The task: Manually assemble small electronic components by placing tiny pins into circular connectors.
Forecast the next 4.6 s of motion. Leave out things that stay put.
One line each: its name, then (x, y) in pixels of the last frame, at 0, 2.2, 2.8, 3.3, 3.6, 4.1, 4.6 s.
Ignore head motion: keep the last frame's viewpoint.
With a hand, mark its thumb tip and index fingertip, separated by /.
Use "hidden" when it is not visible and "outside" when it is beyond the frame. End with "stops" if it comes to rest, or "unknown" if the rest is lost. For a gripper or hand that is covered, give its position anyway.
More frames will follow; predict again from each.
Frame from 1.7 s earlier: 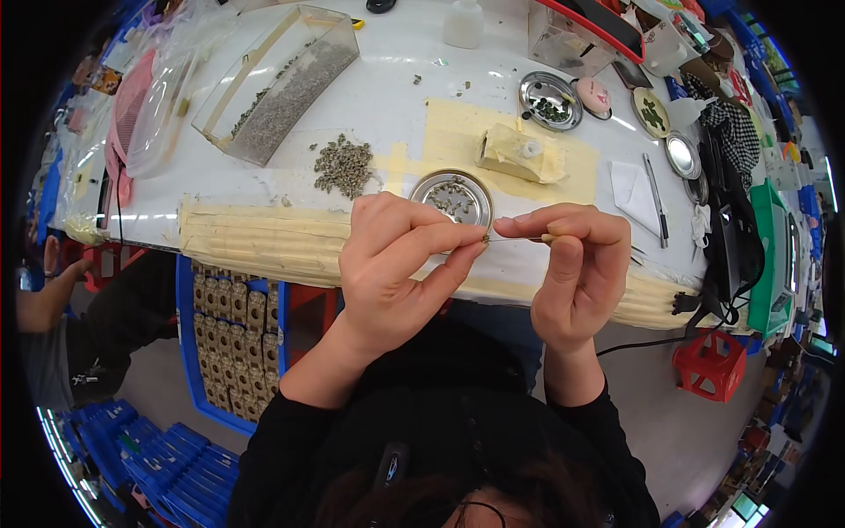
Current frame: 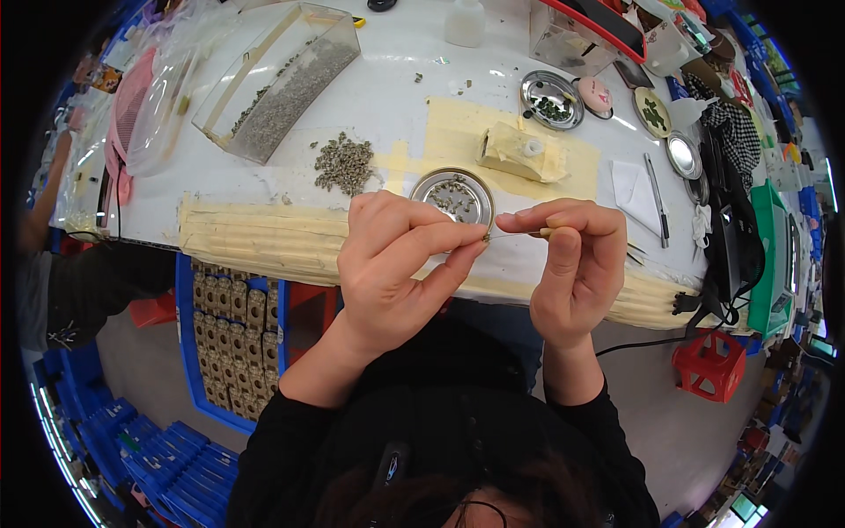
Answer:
needle applicator with wooden handle: (541, 234) (549, 148) stops
right hand: (560, 232)/(555, 219) (498, 238)/(491, 231) (491, 251)/(473, 236) (477, 248)/(485, 239) (476, 244)/(492, 236) (487, 242)/(490, 242) (499, 238)/(481, 243)

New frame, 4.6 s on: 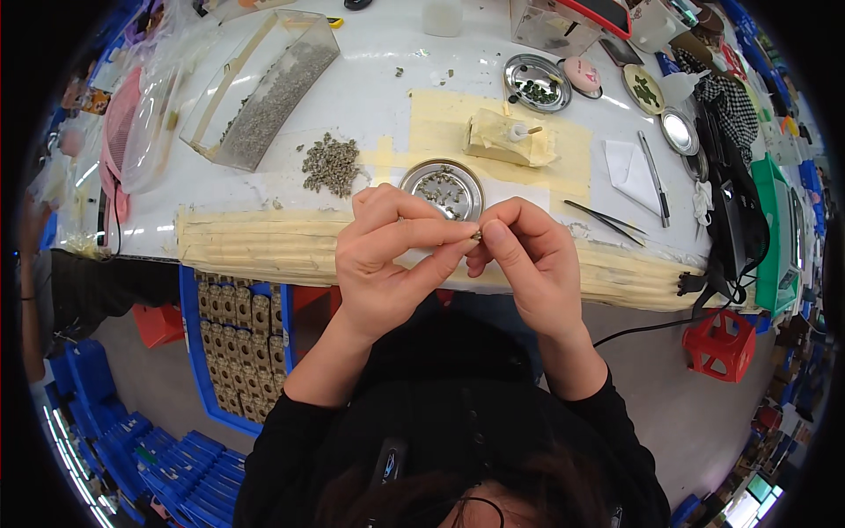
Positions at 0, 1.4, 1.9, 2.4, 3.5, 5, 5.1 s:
tiny round metal connector: (478, 236) (480, 240) (479, 247) (477, 241) (484, 245) (453, 244) (457, 243)
left hand: (460, 246)/(465, 228) (462, 250)/(469, 236) (459, 255)/(469, 243) (460, 252)/(469, 237) (467, 257)/(474, 243) (436, 255)/(440, 244) (440, 254)/(445, 243)
right hand: (488, 227)/(472, 234) (490, 234)/(475, 234) (487, 242)/(482, 242) (481, 243)/(484, 239) (492, 239)/(479, 244) (603, 8)/outside (614, 95)/(605, 47)

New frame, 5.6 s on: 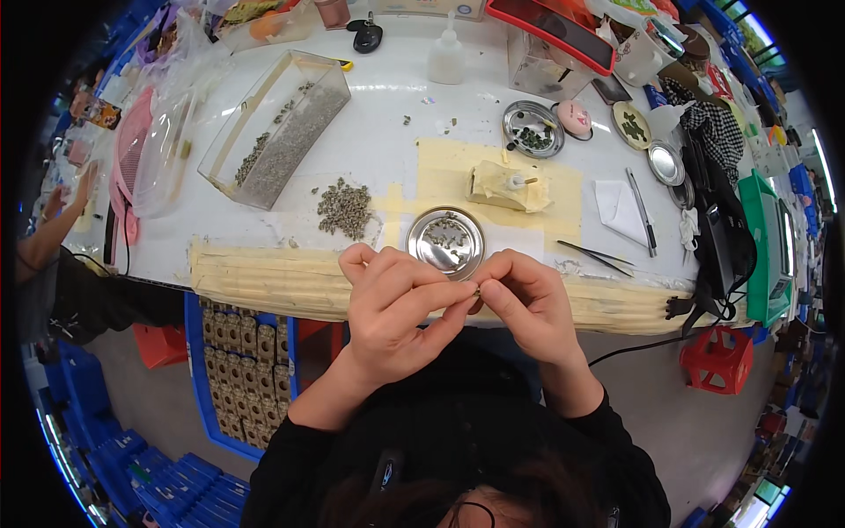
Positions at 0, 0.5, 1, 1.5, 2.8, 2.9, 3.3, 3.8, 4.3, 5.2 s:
tiny round metal connector: (478, 290) (481, 300) (474, 304) (474, 299) (478, 281) (479, 282) (475, 272) (476, 287) (482, 290) (479, 282)
left hand: (456, 299)/(465, 290) (462, 305)/(470, 299) (457, 311)/(464, 306) (457, 305)/(465, 300) (465, 290)/(472, 280) (469, 290)/(473, 278) (456, 281)/(467, 267) (463, 296)/(470, 287) stops
right hand: (478, 290)/(470, 288) (567, 217)/(564, 209) (565, 0)/(564, 6) outside (487, 269)/(473, 277) (487, 269)/(473, 277) (478, 278)/(482, 269) (485, 279)/(471, 281) (488, 287)/(477, 288) (486, 280)/(476, 279)

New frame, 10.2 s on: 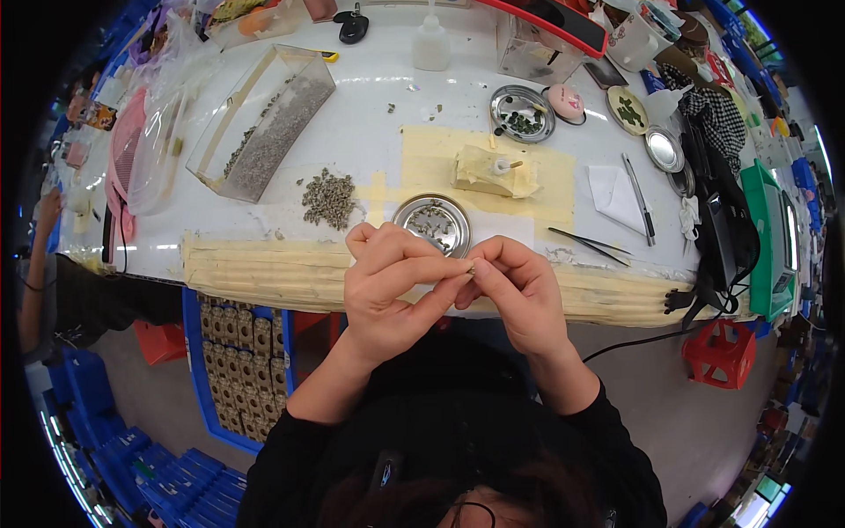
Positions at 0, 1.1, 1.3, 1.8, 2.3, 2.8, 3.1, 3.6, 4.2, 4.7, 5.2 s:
tiny round metal connector: (471, 271) (462, 266) (436, 255) hidden hidden hidden hidden hidden hidden hidden hidden
tiny round metal connector: hidden hidden hidden hidden hidden (365, 185) (375, 181) (456, 261) (456, 267) (460, 272) (458, 274)
left hand: (458, 279)/(460, 267) (450, 278)/(451, 265) (424, 266)/(422, 259) (384, 238)/(385, 228) (347, 198)/(343, 196) (356, 187)/(354, 186) (372, 186)/(368, 181) (438, 271)/(443, 253) (446, 278)/(445, 263) stops
right hand: (476, 264)/(460, 267) (471, 267)/(464, 265) (495, 251)/(484, 246) (516, 253)/(504, 252) (502, 261)/(491, 263) (490, 268)/(482, 271) (484, 274)/(477, 274) (464, 259)/(452, 262) (465, 271)/(457, 266) (465, 274)/(463, 271) (461, 275)/(465, 273)

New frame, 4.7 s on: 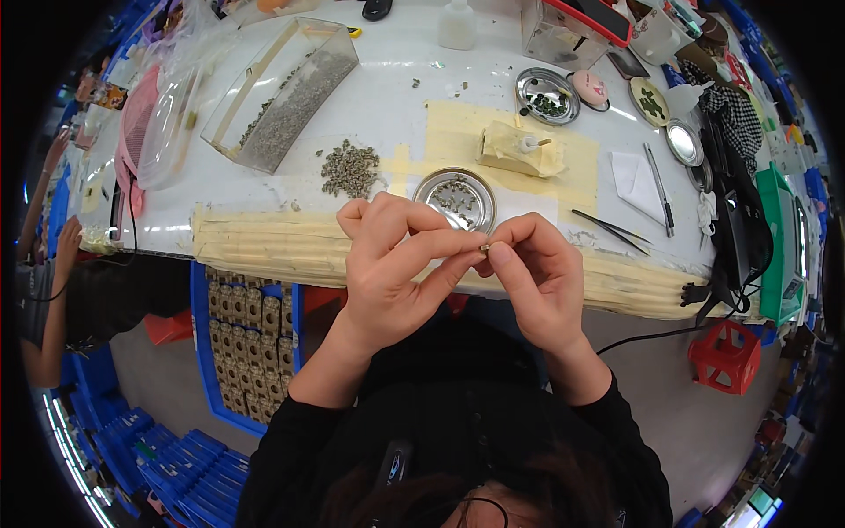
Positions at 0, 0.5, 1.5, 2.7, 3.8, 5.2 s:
needle applicator with wooden handle: (543, 143) (543, 143) (543, 143) (543, 143) (543, 142) (541, 234)
tiny round metal connector: (485, 248) (483, 251) (485, 254) (493, 248) (473, 229) hidden
left hand: (468, 259)/(474, 241) (465, 258)/(470, 241) (468, 263)/(473, 246) (481, 257)/(483, 241) (464, 238)/(463, 226) unknown
right hand: (490, 251)/(487, 248) (486, 251)/(490, 250) (494, 256)/(479, 250) (496, 246)/(497, 238) (543, 149)/(551, 141) (553, 232)/(548, 219)

